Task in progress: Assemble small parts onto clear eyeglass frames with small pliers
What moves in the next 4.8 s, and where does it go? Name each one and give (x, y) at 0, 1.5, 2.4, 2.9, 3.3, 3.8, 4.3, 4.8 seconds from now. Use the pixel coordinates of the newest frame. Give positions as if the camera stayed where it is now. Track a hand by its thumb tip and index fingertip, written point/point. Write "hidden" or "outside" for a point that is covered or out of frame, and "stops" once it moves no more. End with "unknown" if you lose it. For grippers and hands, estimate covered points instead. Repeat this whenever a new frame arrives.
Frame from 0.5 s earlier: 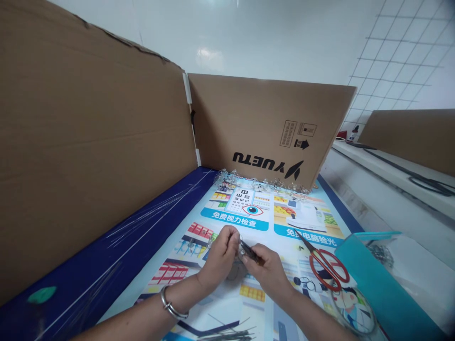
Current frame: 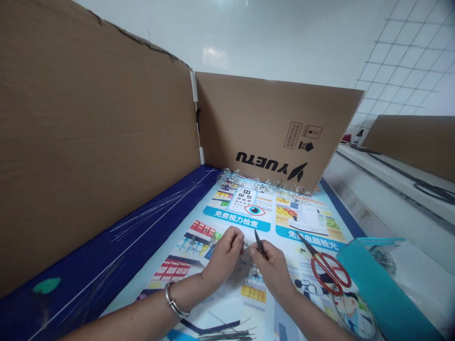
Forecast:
small pliers with yellow-black handles: (261, 248) (260, 250) (268, 248) (263, 250) (258, 252) (258, 256) stops
right hand: (253, 249)/(252, 253) (256, 252)/(253, 250) (258, 251)/(257, 254) (253, 253)/(254, 258) (250, 256)/(250, 262) (260, 260)/(258, 260) (261, 263)/(259, 265) (261, 264)/(258, 265)

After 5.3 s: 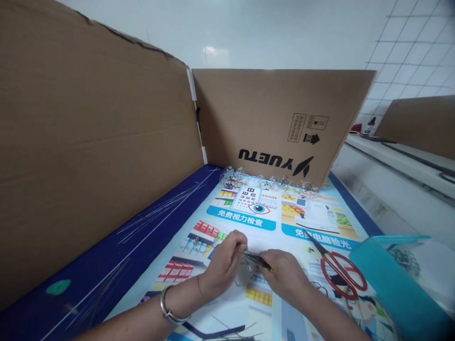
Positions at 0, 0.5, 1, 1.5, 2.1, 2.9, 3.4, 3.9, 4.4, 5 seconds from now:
small pliers with yellow-black handles: (261, 261) (261, 260) (260, 260) (262, 260) (264, 261) (262, 263) (264, 260) (262, 262) (264, 258) (253, 243)
clear eyeglass frame: (246, 266) (246, 266) (247, 265) (250, 264) (250, 264) (248, 264) (249, 264) (249, 263) (248, 259) (238, 249)
left hand: (243, 244)/(245, 250) (242, 242)/(244, 246) (245, 247)/(248, 251) (246, 250)/(250, 254) (244, 245)/(248, 249) (242, 243)/(245, 246) (244, 246)/(248, 250) (245, 243)/(247, 247) (245, 241)/(246, 246) (231, 223)/(234, 231)
right hand: (264, 267)/(262, 269) (265, 266)/(262, 268) (266, 267)/(264, 269) (270, 267)/(268, 268) (271, 267)/(270, 268) (271, 269)/(269, 269) (273, 265)/(271, 267) (273, 267)/(271, 268) (273, 261)/(271, 261) (272, 242)/(269, 244)

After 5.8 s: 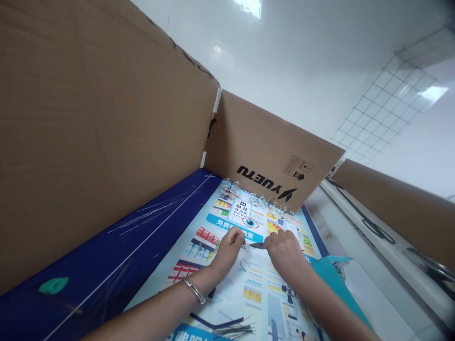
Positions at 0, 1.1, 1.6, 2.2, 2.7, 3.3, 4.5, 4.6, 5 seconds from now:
small pliers with yellow-black handles: (262, 246) (263, 265) (262, 267) (265, 265) (263, 267) (263, 273) stops
clear eyeglass frame: (245, 252) (251, 265) (252, 265) (255, 265) (254, 264) stops
left hand: (243, 234)/(244, 240) (252, 244)/(254, 251) (253, 243)/(255, 249) (256, 248)/(257, 252) (255, 246)/(256, 252) (251, 240)/(252, 244) (253, 244)/(254, 246) stops
right hand: (274, 247)/(271, 249) (271, 270)/(270, 272) (270, 272)/(269, 274) (272, 271)/(270, 271) (271, 271)/(269, 273) (259, 272)/(251, 282) (254, 276)/(248, 288) stops

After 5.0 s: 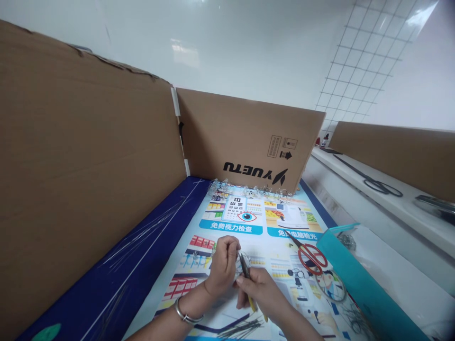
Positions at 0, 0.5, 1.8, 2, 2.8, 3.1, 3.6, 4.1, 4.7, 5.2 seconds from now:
left hand: (235, 244)/(237, 246) (235, 246)/(238, 247) (236, 245)/(238, 247) (240, 244)/(241, 245) (247, 251)/(247, 250) (246, 248)/(244, 250) (247, 245)/(247, 244) stops

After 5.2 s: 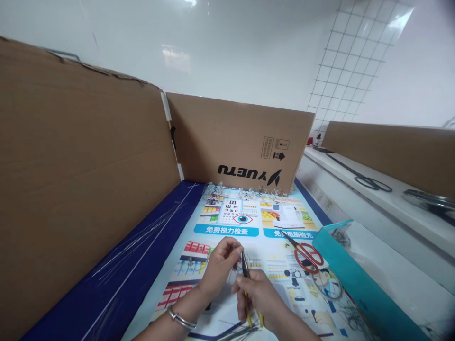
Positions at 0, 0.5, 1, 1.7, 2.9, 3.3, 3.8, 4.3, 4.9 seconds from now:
small pliers with yellow-black handles: (246, 272) (246, 273) (247, 273) (267, 260) (257, 262) (263, 250) (267, 251) (262, 251) (257, 255)
left hand: (241, 248)/(239, 248) (242, 248)/(240, 248) (241, 249)/(240, 249) (240, 245)/(240, 246) (241, 248)/(241, 252) (234, 242)/(235, 244) stops
right hand: (239, 274)/(234, 287) (237, 277)/(234, 289) (238, 276)/(237, 286) (257, 256)/(258, 262) (250, 263)/(249, 267) (257, 253)/(254, 247) (259, 251)/(256, 251) (261, 254)/(255, 254) (257, 258)/(251, 258)

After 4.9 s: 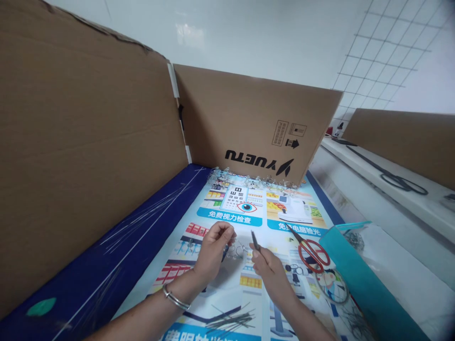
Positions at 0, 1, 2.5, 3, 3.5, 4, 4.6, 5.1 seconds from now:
small pliers with yellow-black handles: (257, 248) (253, 253) (255, 256) (256, 252) (251, 261) (251, 264) (250, 268) (240, 288)
clear eyeglass frame: (238, 251) (239, 252) (240, 254) (240, 250) (238, 263) (237, 268) (236, 274) (211, 235)
left hand: (232, 229)/(233, 232) (239, 238)/(240, 240) (242, 238)/(240, 243) (241, 238)/(240, 241) (242, 240)/(240, 244) (244, 245)/(242, 249) (245, 249)/(242, 252) (215, 210)/(215, 214)
right hand: (257, 252)/(250, 250) (256, 259)/(258, 254) (258, 261)/(263, 267) (258, 257)/(265, 267) (255, 267)/(255, 270) (253, 270)/(255, 275) (251, 273)/(254, 280) (239, 312)/(243, 289)

